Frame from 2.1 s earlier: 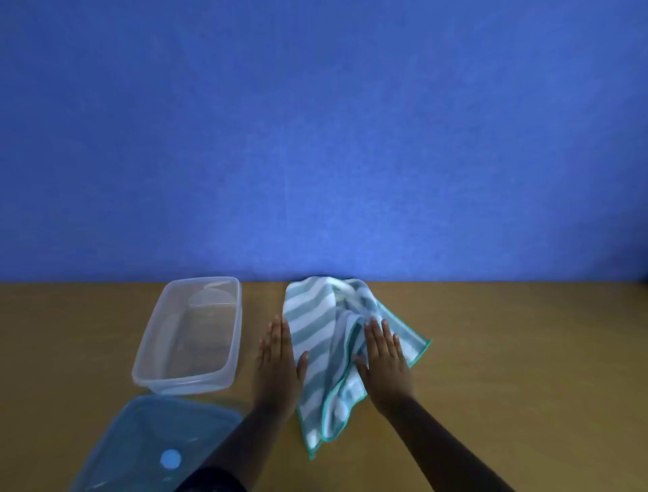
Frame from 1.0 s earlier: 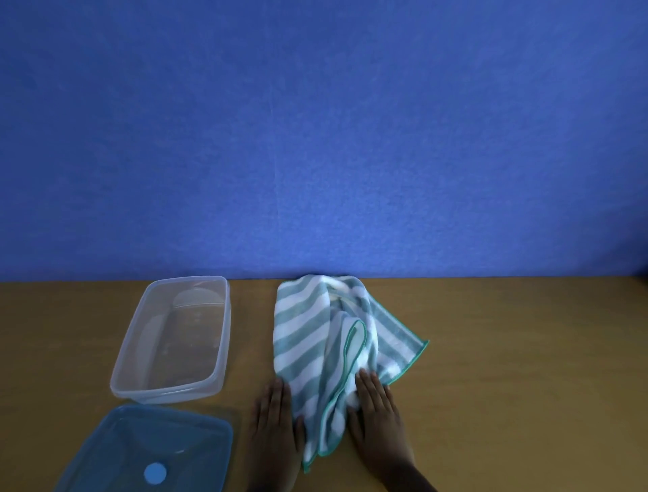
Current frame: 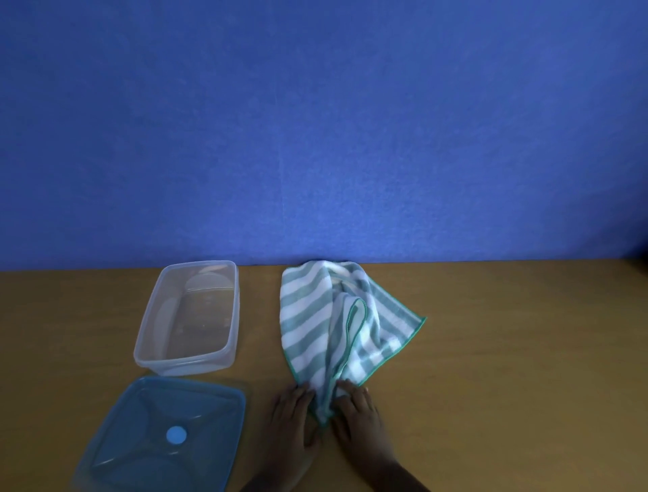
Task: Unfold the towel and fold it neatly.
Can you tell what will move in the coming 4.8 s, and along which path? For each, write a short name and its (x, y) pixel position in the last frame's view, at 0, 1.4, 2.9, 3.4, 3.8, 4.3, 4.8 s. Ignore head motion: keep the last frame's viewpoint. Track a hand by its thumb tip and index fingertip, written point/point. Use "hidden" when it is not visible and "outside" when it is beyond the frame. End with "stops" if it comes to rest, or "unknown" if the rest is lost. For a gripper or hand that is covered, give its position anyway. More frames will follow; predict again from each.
green and white striped towel: (337, 325) (358, 311) (401, 313) (350, 344) (348, 358) (348, 356) (343, 339)
left hand: (319, 443)/(312, 407) (320, 310)/(317, 304) (339, 280)/(351, 286) (325, 271)/(340, 268) (342, 267)/(342, 276) (340, 251)/(343, 262) (315, 218)/(318, 223)
right hand: (328, 438)/(330, 417) (448, 253)/(449, 260) (446, 191)/(445, 193) (366, 258)/(372, 263) (358, 265)/(369, 276) (360, 267)/(341, 251) (353, 263)/(354, 248)

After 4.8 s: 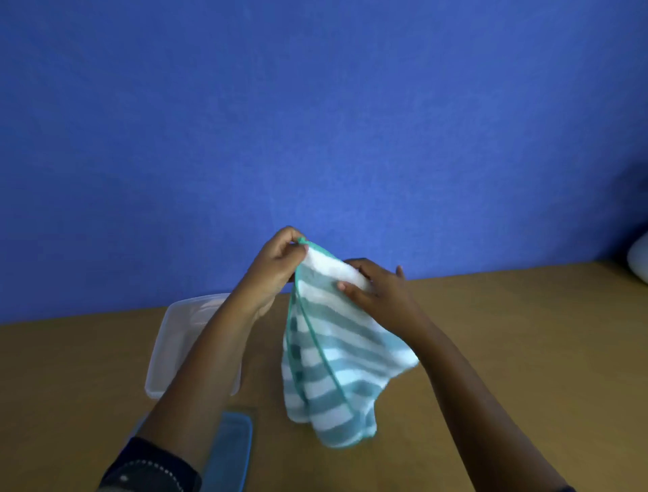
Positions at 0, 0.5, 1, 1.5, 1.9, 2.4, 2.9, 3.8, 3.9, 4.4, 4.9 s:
green and white striped towel: (336, 350) (304, 303) (322, 299) (323, 335) (341, 304) (331, 352) (323, 342) (328, 338) (336, 328) (358, 320) (348, 316)
left hand: (302, 246)/(305, 249) (263, 227)/(264, 230) (230, 230)/(232, 228) (228, 248)/(233, 246) (260, 247)/(263, 253) (316, 256)/(316, 264) (313, 250)/(324, 260) (331, 276)/(321, 272) (337, 295)/(326, 293) (290, 371)/(288, 373) (289, 347)/(280, 352)
right hand: (337, 281)/(338, 268) (370, 298)/(381, 290) (413, 237)/(414, 250) (409, 257)/(404, 237) (395, 224)/(407, 215) (324, 256)/(336, 234) (325, 261)/(330, 232) (324, 240)/(328, 241) (329, 231)/(333, 232) (423, 233)/(424, 234) (439, 301)/(429, 304)

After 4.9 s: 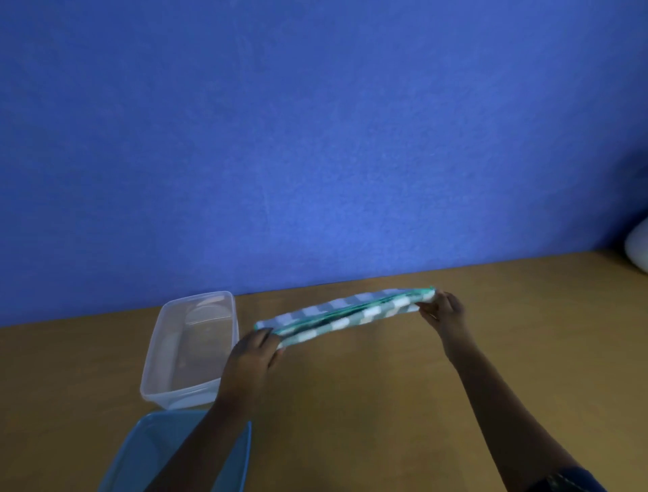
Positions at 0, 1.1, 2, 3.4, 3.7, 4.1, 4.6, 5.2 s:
green and white striped towel: (346, 312) (346, 362) (349, 368) (349, 368) (349, 367) (343, 368) stops
left hand: (287, 346)/(277, 350) (270, 410)/(286, 396) (277, 422)/(280, 412) (304, 428)/(281, 408) (265, 394)/(265, 386) (259, 402)/(258, 406) (269, 419)/(271, 411) (298, 395)/(292, 372)
right hand: (438, 295)/(428, 298) (411, 374)/(388, 341) (418, 383)/(401, 352) (429, 367)/(421, 357) (429, 350)/(424, 344) (428, 404)/(421, 394) (430, 385)/(421, 376) (387, 355)/(388, 330)

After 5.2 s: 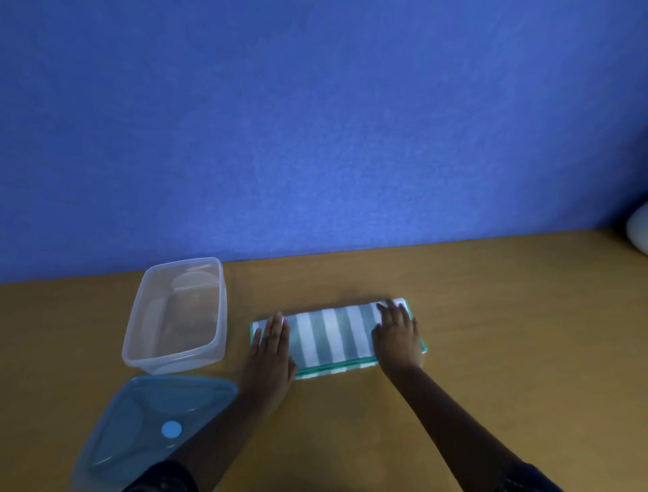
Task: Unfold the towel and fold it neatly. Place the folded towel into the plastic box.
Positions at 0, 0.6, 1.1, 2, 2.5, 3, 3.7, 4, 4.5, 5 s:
green and white striped towel: (334, 338) (332, 335) (331, 336) (324, 343) (333, 343) (328, 351) (325, 354) (327, 349) (316, 350) (334, 341)
left hand: (285, 362)/(280, 339) (312, 337)/(295, 343) (299, 350)/(282, 342) (291, 336)/(261, 347) unknown
right hand: (378, 325)/(380, 301) (343, 330)/(351, 313) (407, 313)/(427, 308) (341, 323)/(341, 301) (306, 360)/(303, 341) (308, 337)/(307, 324) (351, 326)/(368, 313) (346, 322)/(349, 329) (340, 356)/(326, 338) (354, 353)/(350, 338)

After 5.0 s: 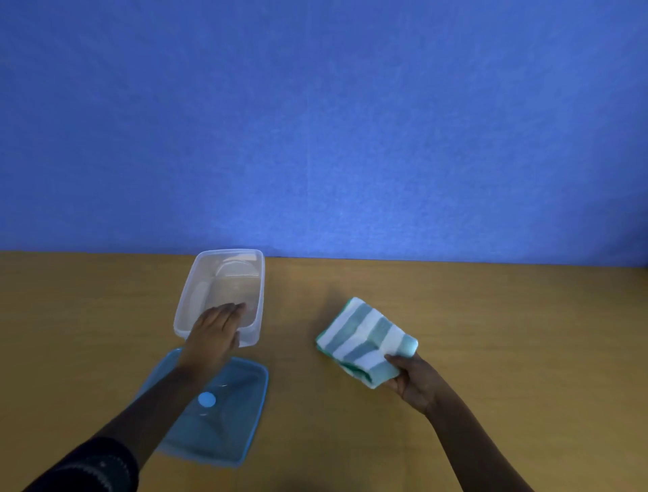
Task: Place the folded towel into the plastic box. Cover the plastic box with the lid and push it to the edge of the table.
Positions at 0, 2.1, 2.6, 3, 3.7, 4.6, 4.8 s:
green and white striped towel: (364, 342) (325, 319) (324, 321) (323, 322) (333, 330) stops
clear plastic box: (223, 295) hidden hidden hidden (333, 328) stops
translucent blue lid: (207, 401) (207, 401) (207, 401) (207, 401) (207, 401) (270, 216) (319, 240)
right hand: (383, 356)/(379, 342) (316, 314)/(316, 315) unknown

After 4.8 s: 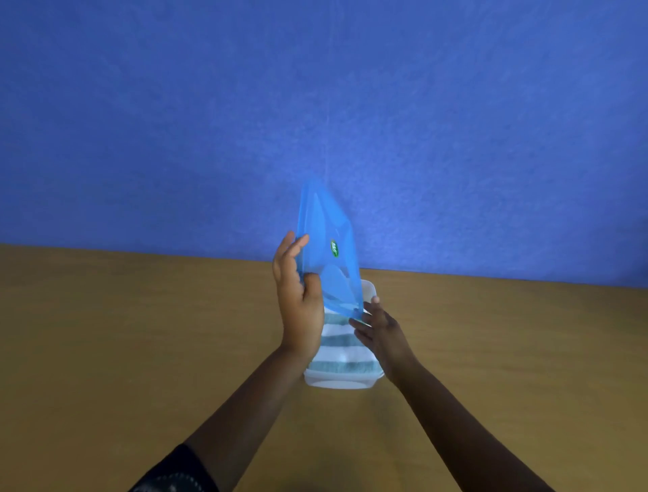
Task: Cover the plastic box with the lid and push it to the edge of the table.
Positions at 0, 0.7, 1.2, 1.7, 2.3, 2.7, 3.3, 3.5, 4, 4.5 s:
translucent blue lid: (332, 249) (346, 305) (351, 313) (353, 302) (354, 318) (352, 301) (345, 303) (345, 304) (347, 309) (347, 323)
left hand: (307, 274)/(308, 236) (299, 305)/(300, 303) (310, 298)/(305, 294) (310, 291)/(307, 279) (314, 295)/(307, 287) (313, 282)/(307, 277) (309, 287)/(301, 284) (310, 288)/(301, 284) (316, 311)/(292, 296) (320, 333)/(300, 310)
right hand: (373, 297)/(354, 301) (392, 308)/(388, 308) (386, 295)/(385, 293) (385, 296)/(389, 282) (382, 302)/(387, 291) (378, 284)/(386, 277) (370, 289)/(376, 286) (369, 288)/(374, 287) (370, 294)/(381, 288) (373, 304)/(384, 293)

